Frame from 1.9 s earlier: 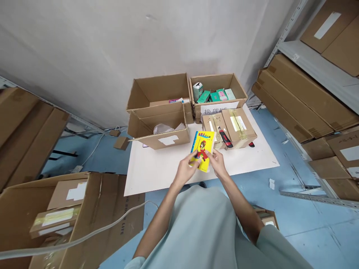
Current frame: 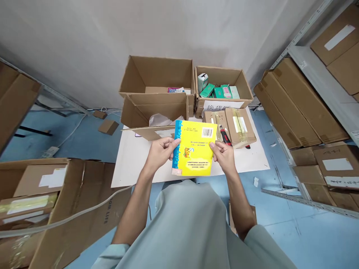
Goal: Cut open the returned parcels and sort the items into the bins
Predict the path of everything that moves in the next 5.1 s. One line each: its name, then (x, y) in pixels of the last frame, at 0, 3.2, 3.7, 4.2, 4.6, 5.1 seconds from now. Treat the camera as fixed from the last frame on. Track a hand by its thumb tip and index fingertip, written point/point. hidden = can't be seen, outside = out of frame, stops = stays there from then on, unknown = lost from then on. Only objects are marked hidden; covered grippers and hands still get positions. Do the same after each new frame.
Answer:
yellow children's book: (195, 148) hidden (179, 89) stops
open cardboard box with packing paper: (153, 117) (311, 263) (240, 206) stops
red and black utility knife: (225, 135) (225, 135) (225, 135) (224, 134) (220, 134) (237, 128)
left hand: (183, 142)/(178, 148) (305, 235)/(290, 224) (253, 186)/(248, 181) (202, 156)/(200, 154) (182, 146)/(182, 145) (188, 136)/(189, 135)

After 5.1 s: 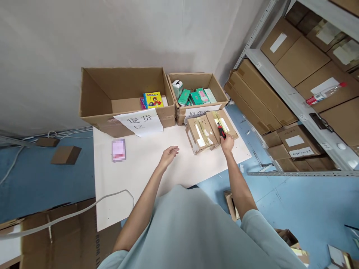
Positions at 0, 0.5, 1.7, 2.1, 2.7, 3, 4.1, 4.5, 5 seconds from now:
long taped cardboard parcel: (201, 134) (201, 133) (167, 165) (170, 165) (171, 170) (168, 164) (176, 163) (181, 161) (161, 168)
left hand: (179, 149)/(178, 147) (192, 126)/(190, 121) (159, 186)/(151, 181) (151, 178)/(148, 174) (153, 195)/(151, 188) (148, 188)/(147, 183) (160, 172)/(154, 168) (174, 165)/(171, 163) (139, 178)/(138, 180)
right hand: (222, 137)/(224, 133) (214, 154)/(211, 149) (188, 171)/(187, 165) (188, 164)/(187, 162) (189, 177)/(187, 176) (186, 173)/(186, 171) (194, 158)/(195, 159) (200, 156)/(200, 159) (180, 163)/(181, 166)

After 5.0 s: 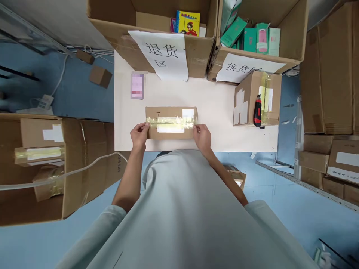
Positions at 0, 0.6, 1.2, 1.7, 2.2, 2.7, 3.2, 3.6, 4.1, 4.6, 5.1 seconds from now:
red and black utility knife: (257, 111) (257, 111) (257, 111) (256, 109) (274, 112) (264, 107) (216, 113) (168, 115) (149, 122) (145, 122) (151, 122)
long taped cardboard parcel: (171, 123) (168, 122) (168, 123) (158, 122) (158, 122) (158, 122) (168, 121) (174, 121) stops
squarish taped cardboard parcel: (257, 99) (257, 99) (257, 99) (257, 99) (254, 101) (241, 98) stops
left hand: (147, 123)/(146, 124) (143, 124)/(142, 125) (142, 124)/(141, 123) (198, 112)/(199, 107) (248, 126)/(245, 115) (237, 124)/(233, 114) (157, 114)/(151, 108) (142, 124)/(144, 119) stops
right hand: (192, 126)/(191, 129) (184, 126)/(187, 127) (186, 126)/(187, 127) (248, 116)/(254, 113) (270, 117)/(271, 117) (260, 114)/(260, 113) (221, 115)/(214, 120) (167, 119)/(174, 121) (150, 125)/(154, 120) (146, 124)/(151, 121) (153, 124)/(158, 122)

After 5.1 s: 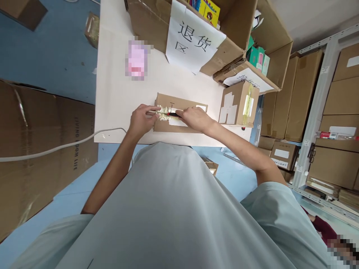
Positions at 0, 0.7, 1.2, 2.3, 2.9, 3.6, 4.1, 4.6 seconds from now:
red and black utility knife: (176, 114) (220, 122) (221, 124) (230, 120) (227, 127) (197, 132) (196, 134) (201, 136)
long taped cardboard parcel: (179, 114) (171, 115) (168, 116) (184, 116) (200, 121) stops
left hand: (158, 115)/(160, 109) (162, 112)/(158, 108) (181, 115)/(174, 102) (179, 116)/(170, 104) (197, 115)/(195, 107) (193, 115)/(194, 109) stops
right hand: (178, 117)/(178, 115) (215, 125)/(212, 123) (214, 126)/(209, 125) (221, 123)/(213, 120) (222, 134)/(219, 126) (198, 141)/(196, 127) (199, 152)/(194, 132) (200, 152)/(194, 134)

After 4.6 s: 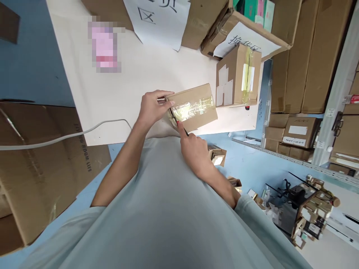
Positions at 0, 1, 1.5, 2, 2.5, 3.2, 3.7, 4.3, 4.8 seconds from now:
red and black utility knife: (179, 125) (215, 110) (214, 115) (212, 113) (215, 121) (196, 112) (214, 112) (175, 114) (170, 112)
long taped cardboard parcel: (192, 109) (192, 106) (191, 108) (187, 109) (186, 111) (162, 118) (183, 113) (183, 112) (182, 110)
left hand: (175, 102)/(176, 96) (212, 107)/(208, 100) (209, 109)/(205, 104) (209, 110)/(207, 103) (206, 111)/(206, 106) (160, 126)/(159, 115) (170, 116)/(156, 100) (165, 114)/(163, 106) (165, 114)/(162, 106)
right hand: (189, 143)/(180, 123) (216, 115)/(211, 116) (218, 121)/(214, 110) (210, 126)/(209, 108) (220, 132)/(219, 117) (194, 111)/(195, 115) (212, 114)/(211, 117) (181, 119)/(174, 110) (183, 115)/(171, 108)

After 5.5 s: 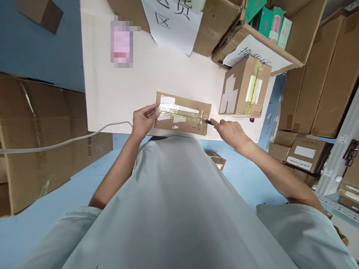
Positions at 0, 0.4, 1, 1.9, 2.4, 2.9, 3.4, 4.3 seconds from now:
red and black utility knife: (210, 122) (214, 124) (212, 123) (213, 123) (217, 124) (214, 126) (209, 123) (209, 114)
long taped cardboard parcel: (183, 114) (181, 114) (183, 116) (185, 115) (185, 115) (188, 116) (175, 116) (177, 112)
left hand: (164, 112)/(160, 104) (164, 111)/(158, 104) (166, 113)/(159, 105) (169, 113)/(161, 106) (170, 111)/(162, 106) (172, 112)/(163, 106) (150, 108)/(146, 102) (146, 97)/(149, 89)
right hand: (221, 128)/(211, 120) (227, 130)/(214, 121) (226, 131)/(212, 121) (226, 128)/(211, 120) (228, 132)/(215, 122) (215, 128)/(212, 125) (206, 124)/(203, 123) (205, 116)/(207, 108)

